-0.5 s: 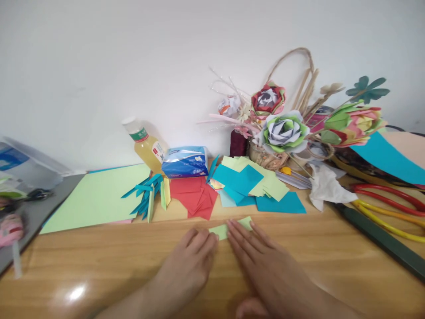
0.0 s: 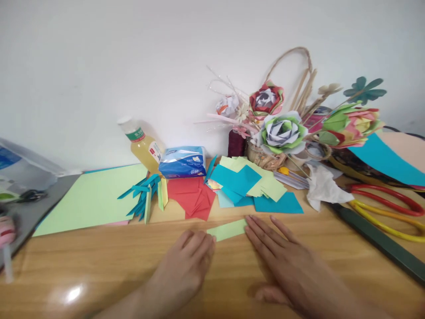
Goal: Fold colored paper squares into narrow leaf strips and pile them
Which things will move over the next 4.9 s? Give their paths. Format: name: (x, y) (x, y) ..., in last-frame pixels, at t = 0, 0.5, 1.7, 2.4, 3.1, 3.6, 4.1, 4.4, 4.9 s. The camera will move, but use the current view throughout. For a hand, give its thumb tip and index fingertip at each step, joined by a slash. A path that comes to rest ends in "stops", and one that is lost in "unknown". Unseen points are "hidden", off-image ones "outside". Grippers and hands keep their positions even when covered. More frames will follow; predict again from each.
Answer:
light green folded paper square: (227, 230) (229, 230) (243, 241) (237, 237) (234, 234) (235, 233) (236, 234) stops
left hand: (210, 255)/(216, 243) (202, 250)/(210, 239) (237, 231)/(236, 231) (218, 268)/(221, 265) (215, 271)/(222, 265) (221, 269)/(228, 259) (222, 270)/(224, 266) (222, 268)/(222, 268) (221, 265)/(219, 264)
right hand: (253, 294)/(246, 231) (258, 272)/(246, 229) (261, 253)/(249, 254) (238, 257)/(239, 267) (238, 249)/(237, 259) (236, 245)/(237, 258) (237, 248)/(239, 259) (239, 247)/(237, 257) (254, 255)/(239, 257)

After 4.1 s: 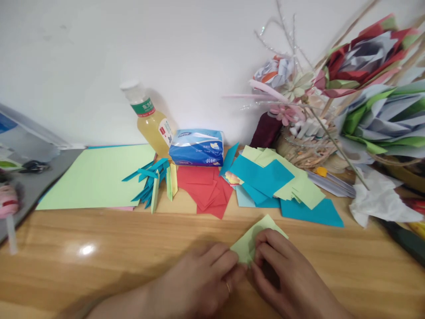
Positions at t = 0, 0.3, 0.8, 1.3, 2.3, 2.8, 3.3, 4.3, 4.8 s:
light green folded paper square: (255, 240) (255, 241) (258, 244) (252, 256) (277, 274) (277, 277) stops
left hand: (236, 279)/(238, 273) (237, 276)/(235, 275) (236, 275)/(233, 271) (240, 255)/(236, 245) (253, 237)/(249, 232) (251, 234)/(247, 232) (258, 242)/(248, 244) (248, 249)/(256, 244) (246, 255)/(260, 246)
right hand: (258, 259)/(259, 273) (261, 259)/(258, 270) (282, 274)/(261, 271) (266, 300)/(247, 299) (276, 238)/(263, 235) (284, 253)/(265, 243) (280, 252)/(264, 245) (277, 250)/(261, 246) (281, 243)/(258, 233)

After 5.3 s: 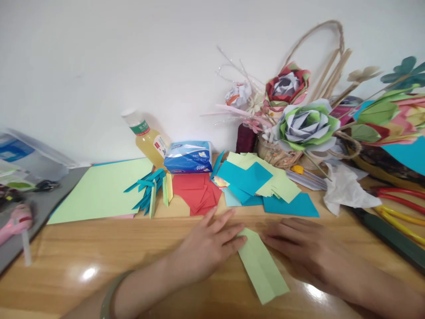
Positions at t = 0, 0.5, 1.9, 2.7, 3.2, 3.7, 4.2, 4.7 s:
light green folded paper square: (261, 266) (248, 239) (246, 238) (248, 240) (243, 252) (246, 279) (253, 276) (253, 273)
left hand: (227, 246)/(246, 239) (231, 250)/(239, 250) (236, 273)/(240, 268) (235, 269)/(233, 270) (231, 255)/(230, 246) (233, 251)/(232, 252) (236, 248)/(236, 242) (238, 244)/(236, 238)
right hand: (283, 244)/(263, 244) (260, 255)/(260, 266) (254, 253)/(257, 263) (263, 254)/(257, 263) unknown

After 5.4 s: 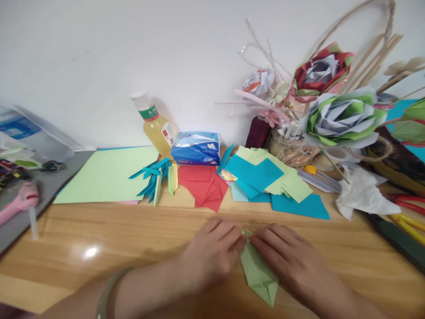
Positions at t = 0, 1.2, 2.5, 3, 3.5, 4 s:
light green folded paper square: (258, 269) (249, 267) (241, 229) stops
left hand: (241, 242)/(242, 243) (237, 252)/(248, 244) (226, 233)/(228, 242) (226, 233)/(228, 239) (222, 232)/(224, 237) (221, 232)/(223, 236)

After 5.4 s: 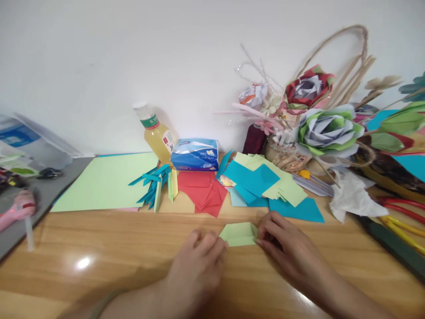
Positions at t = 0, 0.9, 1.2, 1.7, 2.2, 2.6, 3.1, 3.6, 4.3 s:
light green folded paper square: (239, 235) (235, 258) (243, 237) (242, 237) (243, 235) (243, 235) (243, 233) (242, 230) (242, 230)
left hand: (224, 251)/(225, 249) (232, 249)/(238, 237) (230, 242)/(231, 244) (229, 242)/(233, 239) (227, 242)/(230, 239) (228, 247)/(233, 238) (231, 238)/(233, 241) (229, 233)/(230, 239) (227, 231)/(228, 236)
right hand: (263, 234)/(262, 243) (259, 251)/(241, 240) (269, 243)/(253, 233) (268, 243)/(253, 233) (267, 243)/(252, 231) (269, 244)/(253, 232) (262, 237)/(257, 237) (258, 228)/(259, 236) (257, 226)/(259, 235)

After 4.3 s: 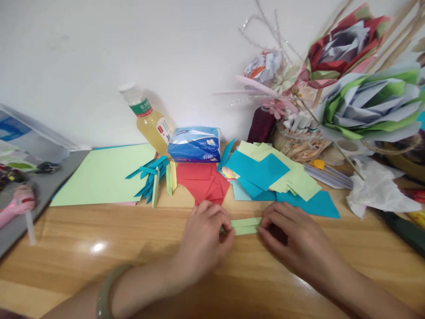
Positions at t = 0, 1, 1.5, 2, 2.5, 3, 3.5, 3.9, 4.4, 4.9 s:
light green folded paper square: (246, 226) (250, 223) (253, 224) (251, 220) (245, 228) (246, 228) (246, 232) (254, 231) (254, 238) (253, 246)
left hand: (230, 227)/(230, 233) (237, 248)/(241, 232) (236, 246)/(243, 228) (236, 250)/(242, 230) (227, 238)/(235, 234) (236, 234)/(238, 236) (231, 229)/(228, 233) (237, 235)/(248, 230) (236, 239)/(241, 232) (239, 241)/(240, 242)
right hand: (263, 222)/(265, 232) (255, 281)/(246, 233) (256, 285)/(251, 243) (243, 292)/(243, 229) (265, 243)/(256, 222) (267, 236)/(257, 225) (262, 223)/(269, 230) (262, 217)/(270, 224) (259, 251)/(244, 227) (263, 252)/(245, 239)

